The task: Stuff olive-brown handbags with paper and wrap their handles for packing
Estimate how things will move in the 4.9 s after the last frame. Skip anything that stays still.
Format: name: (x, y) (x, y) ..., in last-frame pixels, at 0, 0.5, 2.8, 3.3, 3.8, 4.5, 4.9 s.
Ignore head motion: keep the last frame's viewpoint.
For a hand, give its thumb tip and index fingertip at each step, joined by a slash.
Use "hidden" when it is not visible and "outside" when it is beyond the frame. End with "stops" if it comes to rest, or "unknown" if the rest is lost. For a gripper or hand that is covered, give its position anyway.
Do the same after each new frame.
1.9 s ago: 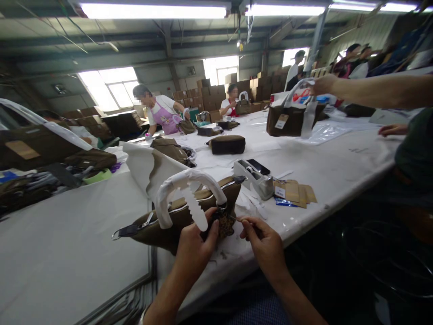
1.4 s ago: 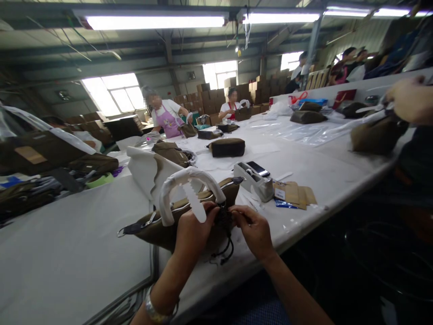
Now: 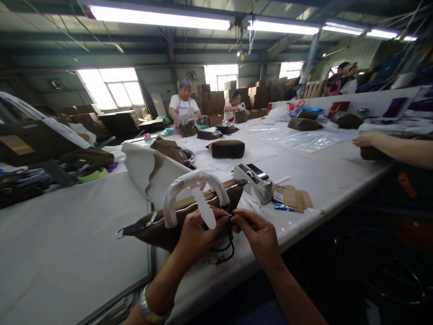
small white wrapping paper: hidden hidden (222, 234) (219, 233) (213, 247) (239, 258) (238, 259)
left hand: (227, 218)/(230, 218) (227, 221)/(230, 222) (214, 231)/(216, 226) (220, 229)/(219, 224) unknown
right hand: (235, 218)/(233, 212) (233, 220)/(229, 216) (241, 225)/(239, 229) (232, 221)/(229, 222) (236, 226)/(232, 228) (247, 230)/(248, 219) (257, 250)/(244, 239)

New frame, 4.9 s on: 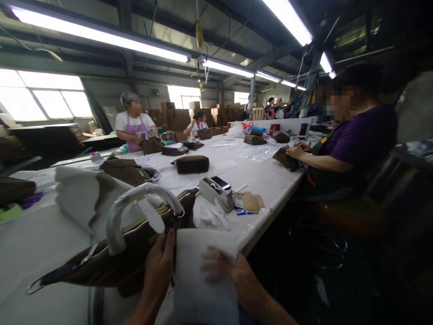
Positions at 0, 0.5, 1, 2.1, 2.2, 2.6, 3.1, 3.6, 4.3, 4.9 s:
small white wrapping paper: (203, 274) (206, 269) (206, 260) (202, 272) (201, 271) (189, 260) (186, 252) (181, 238) (174, 271) (175, 269)
left hand: (175, 231)/(178, 240) (186, 234)/(192, 239) (191, 242)/(199, 254) (186, 243)/(184, 239) (187, 244)/(185, 242) (187, 250)/(182, 236) (180, 255)/(176, 232) (182, 248)/(168, 229) (178, 244)/(180, 240) (179, 248)/(177, 243)
right hand: (218, 258)/(209, 251) (201, 244)/(191, 240) (188, 233)/(187, 238) (208, 215)/(191, 232) (204, 224)/(191, 229) (188, 236)/(188, 232) (183, 231)/(191, 241) (180, 240)/(186, 242) (180, 239)/(184, 249) (217, 187)/(218, 189)

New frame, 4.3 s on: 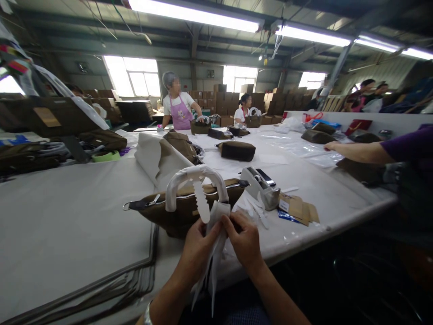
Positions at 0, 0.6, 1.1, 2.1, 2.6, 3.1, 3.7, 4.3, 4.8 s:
small white wrapping paper: (215, 242) (215, 240) (215, 237) (215, 243) (213, 245) (214, 243) (216, 227) (209, 241) (211, 240)
left hand: (223, 221)/(222, 218) (222, 224)/(218, 218) (222, 225)/(218, 219) (223, 225)/(219, 217) (221, 226)/(220, 219) (222, 224)/(220, 216) (224, 221)/(218, 218) (209, 253)/(203, 240) (211, 252)/(206, 240)
right hand: (224, 217)/(225, 227) (267, 179)/(266, 182) (280, 175)/(277, 181) (225, 219)/(226, 224) (224, 212)/(231, 226) (234, 211)/(227, 200) (211, 262)/(212, 255) (237, 219)/(234, 219) (275, 174)/(272, 186)

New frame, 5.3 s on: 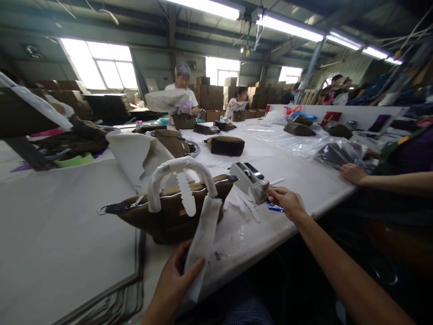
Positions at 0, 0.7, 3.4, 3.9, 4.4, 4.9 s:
olive-brown handbag with white-wrapped handles: (172, 142) (172, 142) (172, 142) (172, 142) (164, 143) (144, 146)
large grey-white stuffing paper sheet: (137, 158) (137, 158) (143, 167) (112, 186) (83, 205) (72, 203)
left hand: (203, 256)/(199, 243) (205, 264)/(202, 247) (133, 188)/(136, 186) unknown
right hand: (266, 188)/(268, 192) (203, 254)/(208, 266) (164, 174)/(157, 171) (178, 147)/(179, 152) unknown

